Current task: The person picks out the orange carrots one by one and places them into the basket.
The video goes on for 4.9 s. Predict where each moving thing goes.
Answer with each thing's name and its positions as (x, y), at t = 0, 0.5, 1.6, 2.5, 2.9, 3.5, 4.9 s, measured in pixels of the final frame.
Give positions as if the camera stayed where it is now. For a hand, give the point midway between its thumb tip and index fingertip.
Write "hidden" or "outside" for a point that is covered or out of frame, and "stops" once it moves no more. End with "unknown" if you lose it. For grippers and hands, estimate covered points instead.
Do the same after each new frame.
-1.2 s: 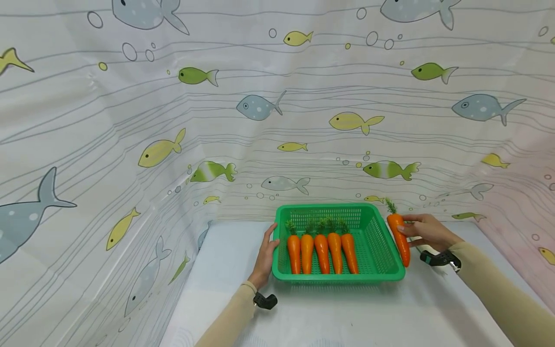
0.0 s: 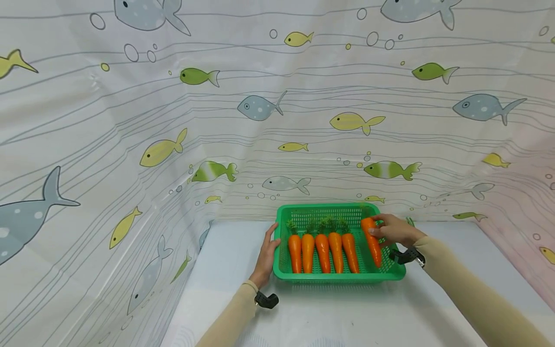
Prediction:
orange carrot with green top: (372, 239) (360, 248) (361, 249) (361, 250) (361, 249) (361, 249) (365, 251)
right hand: (366, 228) (355, 236) (358, 239) (357, 245) (357, 245) (356, 243) (360, 237)

